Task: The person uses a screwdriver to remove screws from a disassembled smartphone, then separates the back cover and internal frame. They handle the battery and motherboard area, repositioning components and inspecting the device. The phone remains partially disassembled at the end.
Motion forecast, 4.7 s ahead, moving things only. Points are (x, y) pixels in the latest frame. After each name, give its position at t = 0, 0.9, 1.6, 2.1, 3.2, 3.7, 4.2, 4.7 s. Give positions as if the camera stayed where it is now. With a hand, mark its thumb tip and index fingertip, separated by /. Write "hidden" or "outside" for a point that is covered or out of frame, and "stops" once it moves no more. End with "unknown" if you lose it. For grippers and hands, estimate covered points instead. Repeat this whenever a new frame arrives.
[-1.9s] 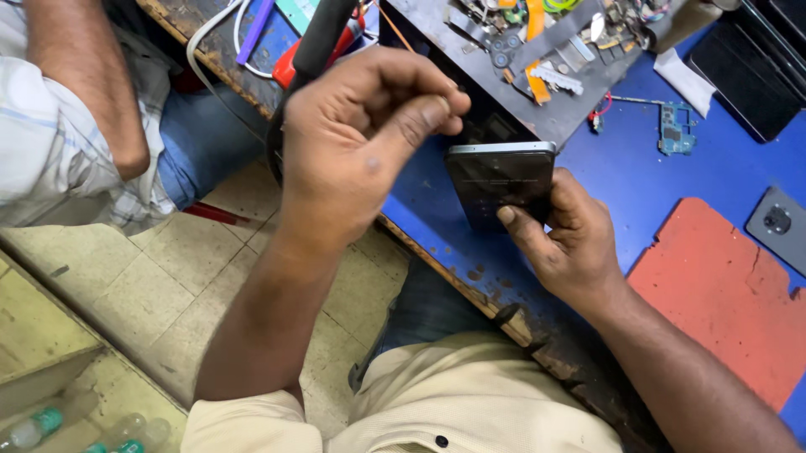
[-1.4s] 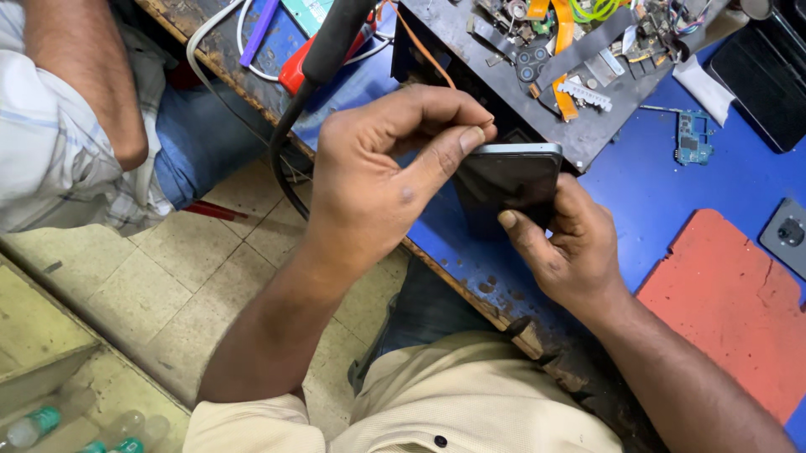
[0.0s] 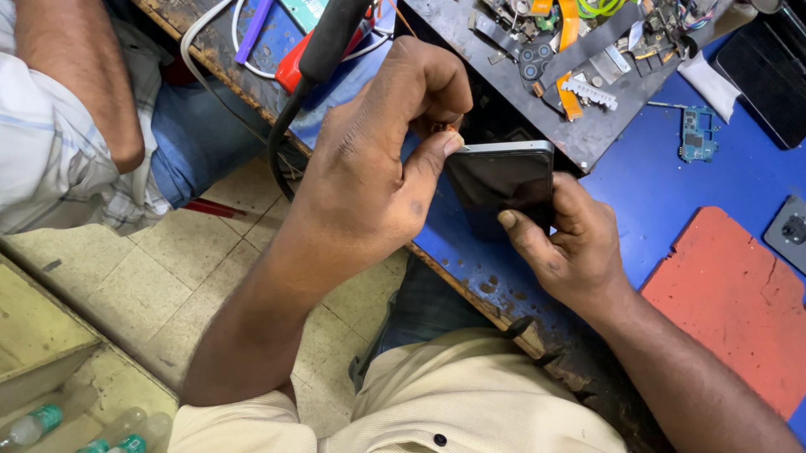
smartphone: (501, 186) (517, 214) (659, 352) (732, 360) (705, 375) (696, 371) (687, 373) (683, 377)
left hand: (462, 136)/(451, 104) (450, 115)/(442, 90) (667, 314)/(684, 307) (757, 326)/(759, 316) (669, 328)/(672, 325) (684, 320)/(684, 316) (690, 318)/(683, 315) (688, 323)/(701, 323)
right hand: (505, 214)/(513, 191) (534, 246)/(537, 229) (665, 388)/(677, 372) (738, 392)/(746, 384) (712, 405)/(713, 383) (705, 399)/(706, 382) (698, 398)/(693, 384) (692, 400)/(682, 379)

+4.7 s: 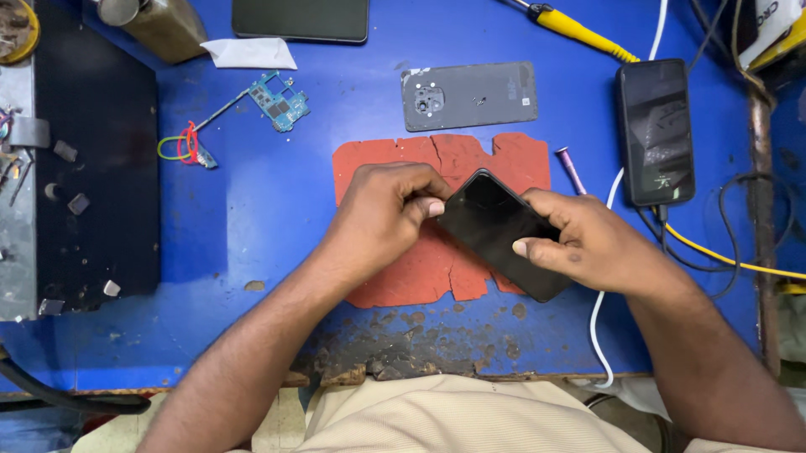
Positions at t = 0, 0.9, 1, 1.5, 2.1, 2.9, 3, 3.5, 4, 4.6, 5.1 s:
smartphone: (506, 234) (539, 187) (557, 169) (452, 196) (414, 192) (419, 196) (418, 195) (430, 194) (421, 194) (447, 214) (434, 216)
small SIM card tray: hidden (437, 116) (455, 109) (449, 101) stops
left hand: (436, 204)/(444, 193) (436, 110)/(446, 98) (454, 92)/(460, 77) (466, 194)/(412, 123) (412, 173)/(360, 128) (418, 180)/(366, 135) (421, 180)/(368, 134) (427, 212)/(393, 137) (476, 219)/(423, 160) (446, 223)/(452, 173) (463, 238)/(483, 186)
right hand: (524, 251)/(511, 234) (552, 205)/(545, 184) (562, 183)/(558, 159) (471, 243)/(470, 173) (491, 251)/(502, 183) (486, 252)/(497, 204) (484, 250)/(498, 203) (462, 216)/(468, 150) (442, 180)/(447, 124) (500, 227)/(487, 138) (464, 224)/(448, 144)

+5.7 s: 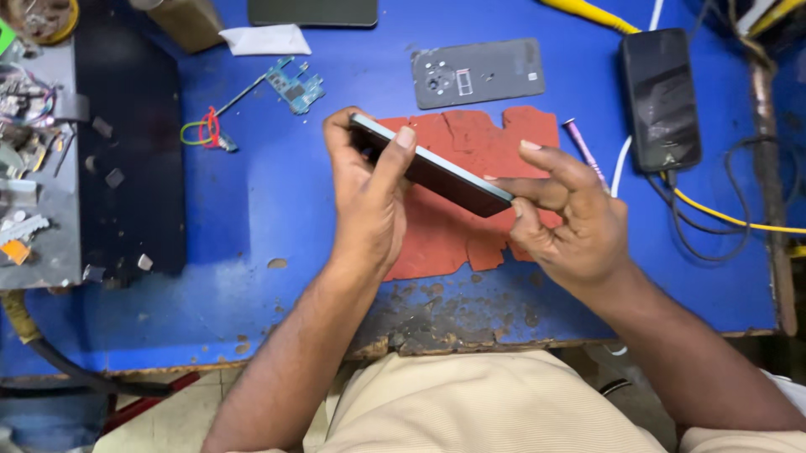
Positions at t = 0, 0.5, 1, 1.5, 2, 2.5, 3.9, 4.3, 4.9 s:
smartphone: (431, 170) (434, 174) (449, 182) (440, 183) (450, 198) (480, 226) (466, 220) stops
black inner phone frame: hidden hidden hidden hidden hidden (479, 227) (467, 219) (501, 184) (497, 90)
left hand: (401, 134)/(365, 114) (410, 142)/(374, 122) (458, 170)/(417, 138) (474, 189)/(434, 156) (475, 203)/(450, 164) (471, 261)/(498, 196) (442, 267)/(449, 185) (438, 272)/(422, 154) (422, 265)/(430, 175)
right hand: (519, 199)/(535, 149) (515, 206)/(539, 167) (487, 195)/(489, 141) (456, 178)/(470, 116) (486, 200)/(505, 139) (542, 218)/(534, 215) (514, 263)/(508, 213) (548, 235)/(552, 188) (517, 144)/(542, 105)

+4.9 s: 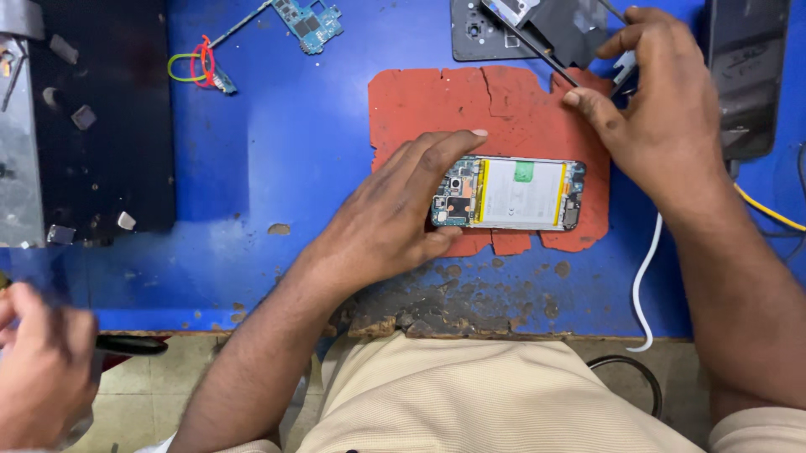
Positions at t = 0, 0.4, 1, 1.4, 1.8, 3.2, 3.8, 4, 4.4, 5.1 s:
smartphone: (506, 193) (509, 186) (504, 142) (494, 168) (495, 172) (511, 186) (511, 188) (506, 184) (501, 189) (495, 190)
left hand: (451, 237)/(476, 134) (453, 226)/(468, 125) (490, 89)/(498, 54) (476, 121)/(484, 96) (474, 124)/(483, 97) (456, 134)/(466, 122) (454, 136)/(463, 127) (468, 130)/(470, 105) (465, 128)/(469, 100) (465, 137)/(460, 98)
right hand: (574, 102)/(616, 55) (553, 151)/(567, 98) (526, 158)/(531, 127) (515, 181)/(525, 158) (515, 188)/(524, 163) (528, 191)/(522, 173) (531, 192)/(522, 174) (528, 193)/(523, 175) (524, 195)/(519, 175) (520, 195)/(516, 177)

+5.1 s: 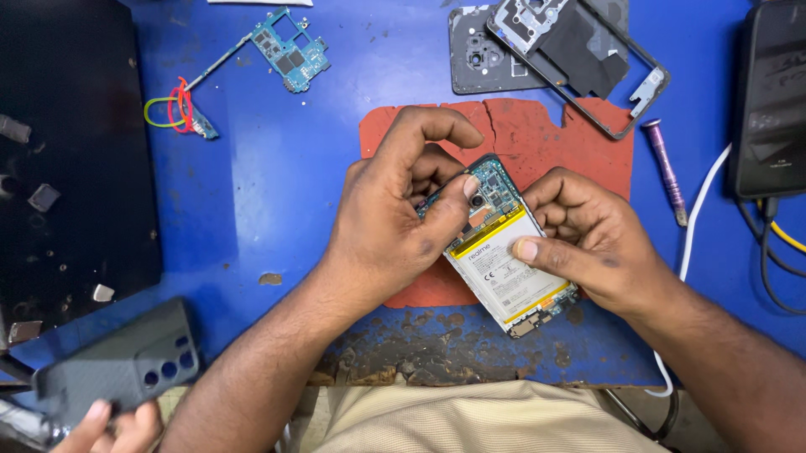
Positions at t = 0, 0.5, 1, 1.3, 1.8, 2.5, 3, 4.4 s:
smartphone: (496, 245) (495, 243) (496, 239) (496, 242) (497, 245) (499, 253) (500, 246) (506, 218)
left hand: (462, 190)/(458, 146) (459, 192)/(455, 144) (456, 193)/(452, 148) (467, 187)/(462, 137) (467, 183)/(464, 135) (468, 179)/(463, 132) (468, 179)/(463, 132) (485, 187)/(487, 144)
right hand: (525, 245)/(522, 221) (523, 245)/(520, 221) (522, 245)/(522, 218) (522, 247)/(521, 221) (524, 248)/(522, 222) (525, 248)/(517, 222) (523, 246)/(517, 217) (540, 224)/(537, 192)

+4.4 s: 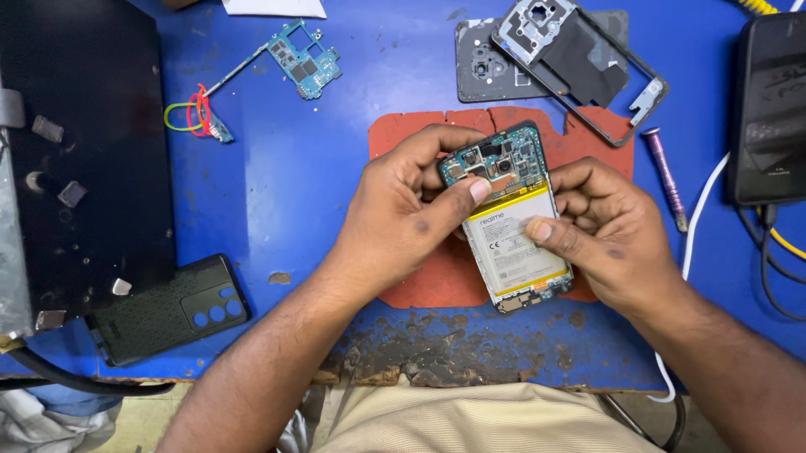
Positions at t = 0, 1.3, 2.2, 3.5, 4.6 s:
smartphone: (506, 218) (502, 215) (488, 238) (486, 245) (476, 217)
left hand: (485, 186)/(487, 145) (481, 185)/(484, 144) (501, 211)/(478, 198) (513, 221)/(476, 207) (406, 146)/(504, 129)
right hand: (540, 224)/(538, 194) (531, 229)/(531, 195) (515, 256)/(519, 225) (505, 265)/(522, 239) (548, 214)/(571, 173)

